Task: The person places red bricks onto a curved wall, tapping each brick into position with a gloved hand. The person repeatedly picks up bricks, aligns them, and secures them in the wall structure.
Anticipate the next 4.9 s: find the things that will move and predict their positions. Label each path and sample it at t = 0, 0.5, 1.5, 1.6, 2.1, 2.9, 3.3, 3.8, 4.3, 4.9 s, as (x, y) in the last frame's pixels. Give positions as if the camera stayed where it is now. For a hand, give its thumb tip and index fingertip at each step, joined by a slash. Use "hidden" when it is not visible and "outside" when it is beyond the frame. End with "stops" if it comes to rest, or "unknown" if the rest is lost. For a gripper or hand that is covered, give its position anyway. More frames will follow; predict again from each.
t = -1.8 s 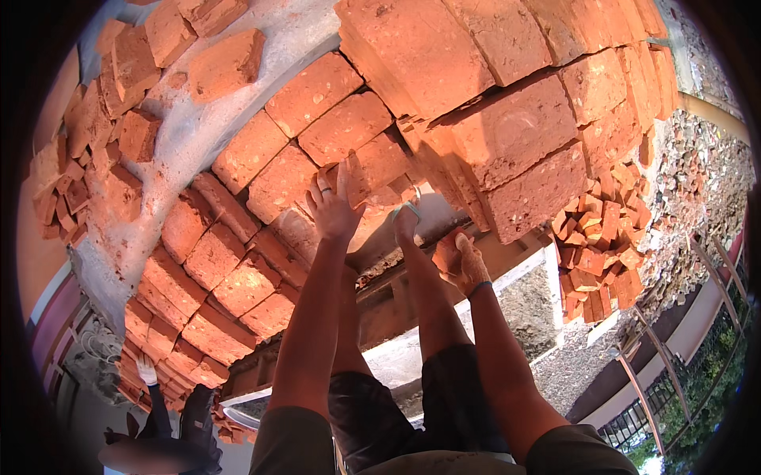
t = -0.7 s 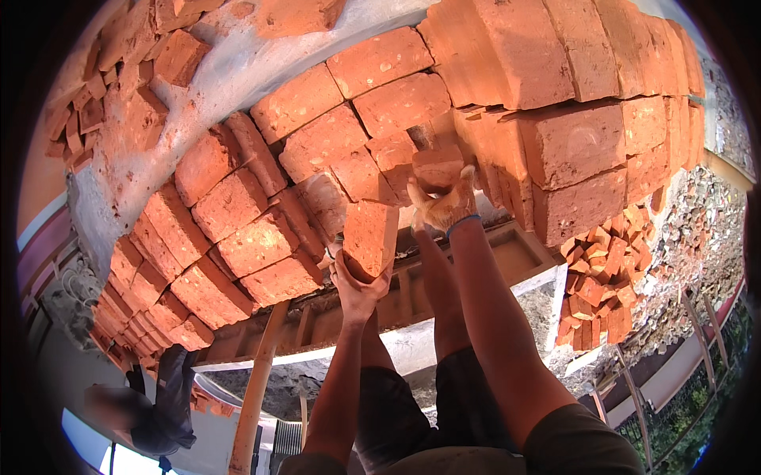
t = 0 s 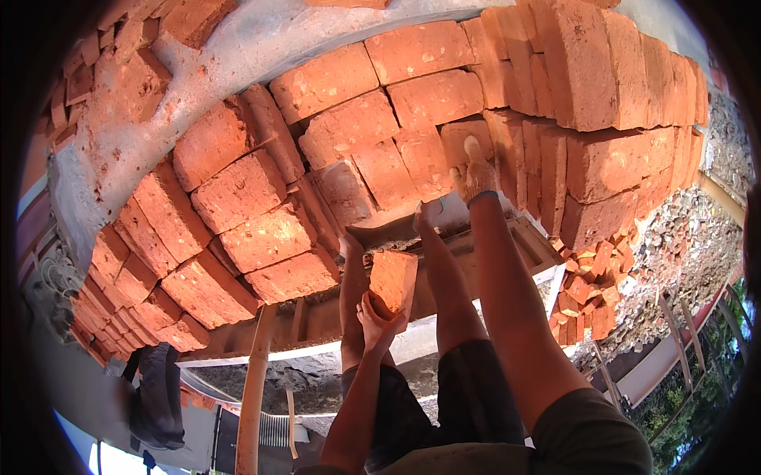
broken half red brick: (466, 141) (466, 139) (473, 167) (475, 164) (463, 139) (461, 137) (462, 138) (467, 138) (459, 139) (466, 136)
left hand: (403, 313)/(366, 291) (402, 310)/(365, 290) (401, 313)/(364, 289) (400, 309)/(364, 285) (404, 310)/(366, 284) (407, 307)/(371, 285) (411, 309)/(375, 285) (416, 304)/(378, 283) (413, 305)/(376, 283) (409, 310)/(373, 287)
right hand: (471, 139)/(470, 146) (466, 140)/(476, 140) (461, 196)/(489, 181) (463, 189)/(493, 172) (463, 138)/(482, 124) (465, 146)/(477, 122) (470, 137)/(478, 130) (467, 140)/(482, 119) (464, 137)/(477, 120) (469, 126)/(480, 109)

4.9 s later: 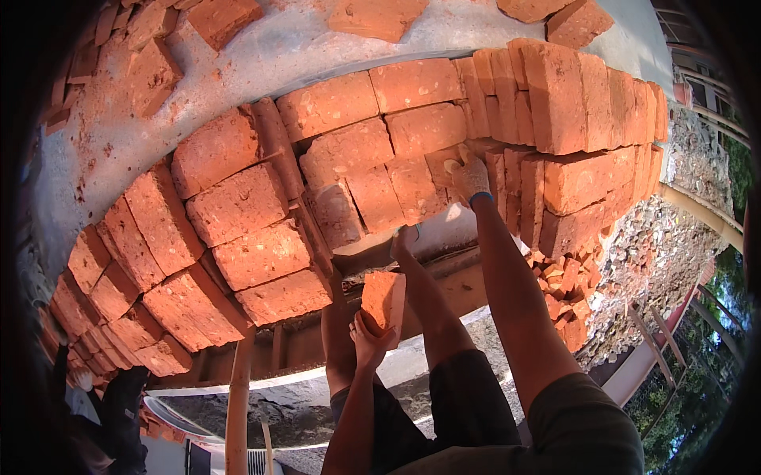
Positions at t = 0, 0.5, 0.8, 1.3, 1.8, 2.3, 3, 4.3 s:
broken half red brick: (447, 165) (430, 155) (430, 165) hidden hidden hidden hidden hidden
red brick: (383, 302) (374, 298) (362, 295) (372, 293) (328, 110) hidden hidden (364, 119)
small red brick fragment: hidden hidden hidden hidden hidden (593, 230) (576, 199) (443, 165)
left hand: (394, 331)/(357, 311) (379, 328)/(349, 303) (368, 327)/(337, 304) (387, 324)/(352, 303) (322, 155)/(285, 118) (585, 174)/(596, 140) (633, 177)/(631, 146) (403, 389)/(395, 380)
right hand: (451, 155)/(460, 140) (428, 164)/(448, 151) (436, 177)/(463, 163) (444, 20)/(446, 23) (514, 300)/(515, 289) (509, 340)/(501, 340) (555, 196)/(557, 203) (451, 172)/(447, 169)

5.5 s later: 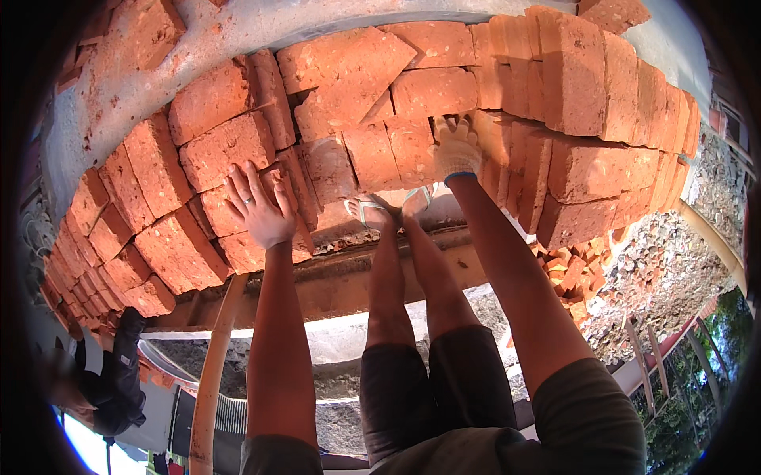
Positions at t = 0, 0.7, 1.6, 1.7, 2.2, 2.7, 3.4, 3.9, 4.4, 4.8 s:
red brick: (363, 76) (368, 74) (379, 156) (366, 158) (354, 161) (341, 154) stops
small red brick fragment: (449, 126) hidden (453, 145) stops
red brick: hidden hidden hidden hidden hidden hidden hidden (398, 56) (360, 207) (362, 204)
left hand: (277, 181)/(247, 160) (286, 181)/(256, 159) (291, 183)/(258, 161) (292, 183)/(259, 162) (299, 187)/(259, 164) (241, 105)/(217, 89) unknown
right hand: (437, 146)/(447, 118) (380, 77)/(415, 93) (375, 161)/(378, 153) (366, 170)/(367, 164) (369, 167)/(372, 167) outside unknown

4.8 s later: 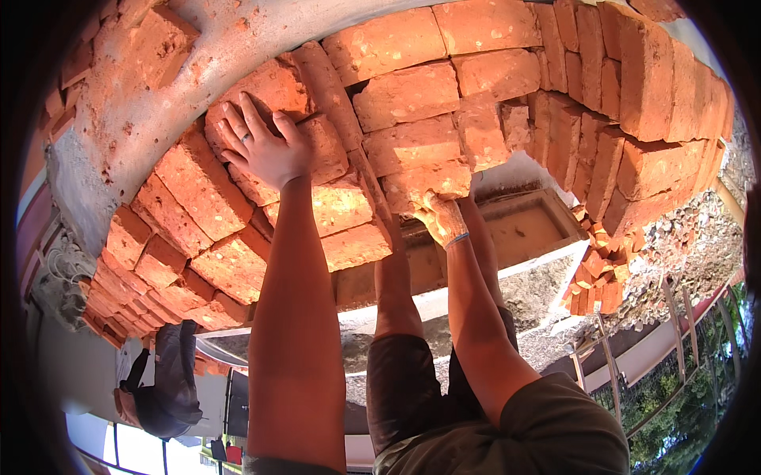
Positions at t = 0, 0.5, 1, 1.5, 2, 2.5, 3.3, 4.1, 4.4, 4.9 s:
red brick: (426, 185) (428, 185) (420, 180) (409, 183) (413, 184) (469, 111) (450, 58) stops
right hand: (427, 193)/(424, 195) (427, 194)/(422, 196) (423, 194)/(418, 189) (457, 174)/(448, 168) (456, 177)/(448, 173) (520, 122)/(507, 111) (457, 152)/(442, 148) (454, 161)/(446, 156) (453, 169)/(444, 164) (453, 169)/(445, 167)

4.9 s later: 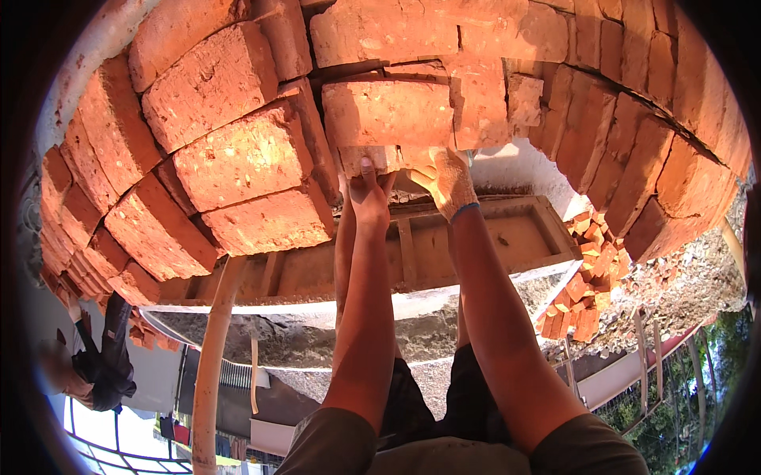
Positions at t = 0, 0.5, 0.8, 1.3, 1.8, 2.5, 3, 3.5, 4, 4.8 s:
red brick: (458, 12) (458, 12) (458, 12) (458, 12) (449, 57) (408, 165) (396, 157) stops
left hand: (361, 156)/(366, 156) (364, 150)/(372, 152) (369, 151)/(376, 161) (392, 187)/(401, 197) (249, 63)/(225, 28) (256, 73)/(231, 35) (272, 77)/(248, 40) (289, 73)/(262, 34) (274, 74)/(253, 35) (268, 79)/(244, 42)
right hand: (436, 147)/(427, 144) (434, 144)/(424, 147) (417, 124)/(397, 142) (446, 68)/(486, 39) (476, 111)/(481, 17) (421, 185)/(444, 171) (465, 107)/(484, 79) unknown

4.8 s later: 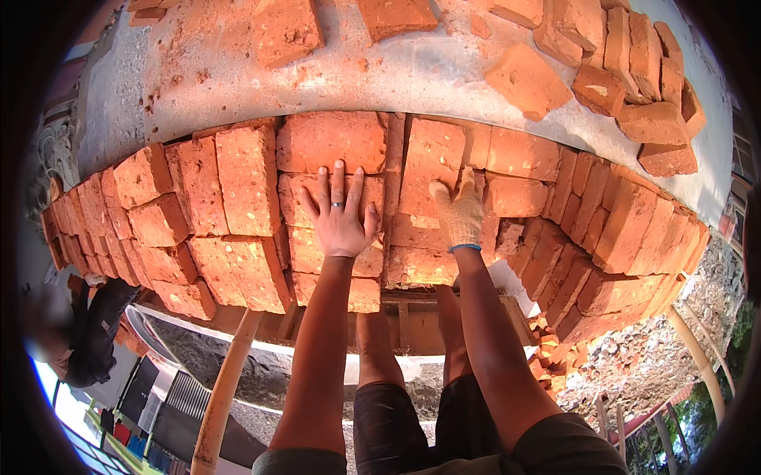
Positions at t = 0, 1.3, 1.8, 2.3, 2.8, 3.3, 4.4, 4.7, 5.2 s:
red brick: hidden (430, 71) (480, 166) stops
red brick: (579, 19) (579, 19) (579, 19) (579, 19) (575, 12) (528, 183) (520, 168) (518, 170) (519, 175)
left hand: (369, 203)/(359, 169) (369, 203)/(361, 169) (365, 200)/(355, 166) (371, 199)/(358, 163) (364, 132)/(342, 104) (361, 132)/(340, 103) (364, 129)/(344, 101) (359, 130)/(341, 103) (356, 129)/(338, 103)
right hand: (436, 182)/(469, 169) (462, 127)/(483, 77) (464, 196)/(511, 176) (498, 175)/(517, 162) outside/(600, 4) (504, 212)/(552, 194) (493, 171)/(543, 167) (498, 171)/(538, 164) (667, 65)/(698, 90)

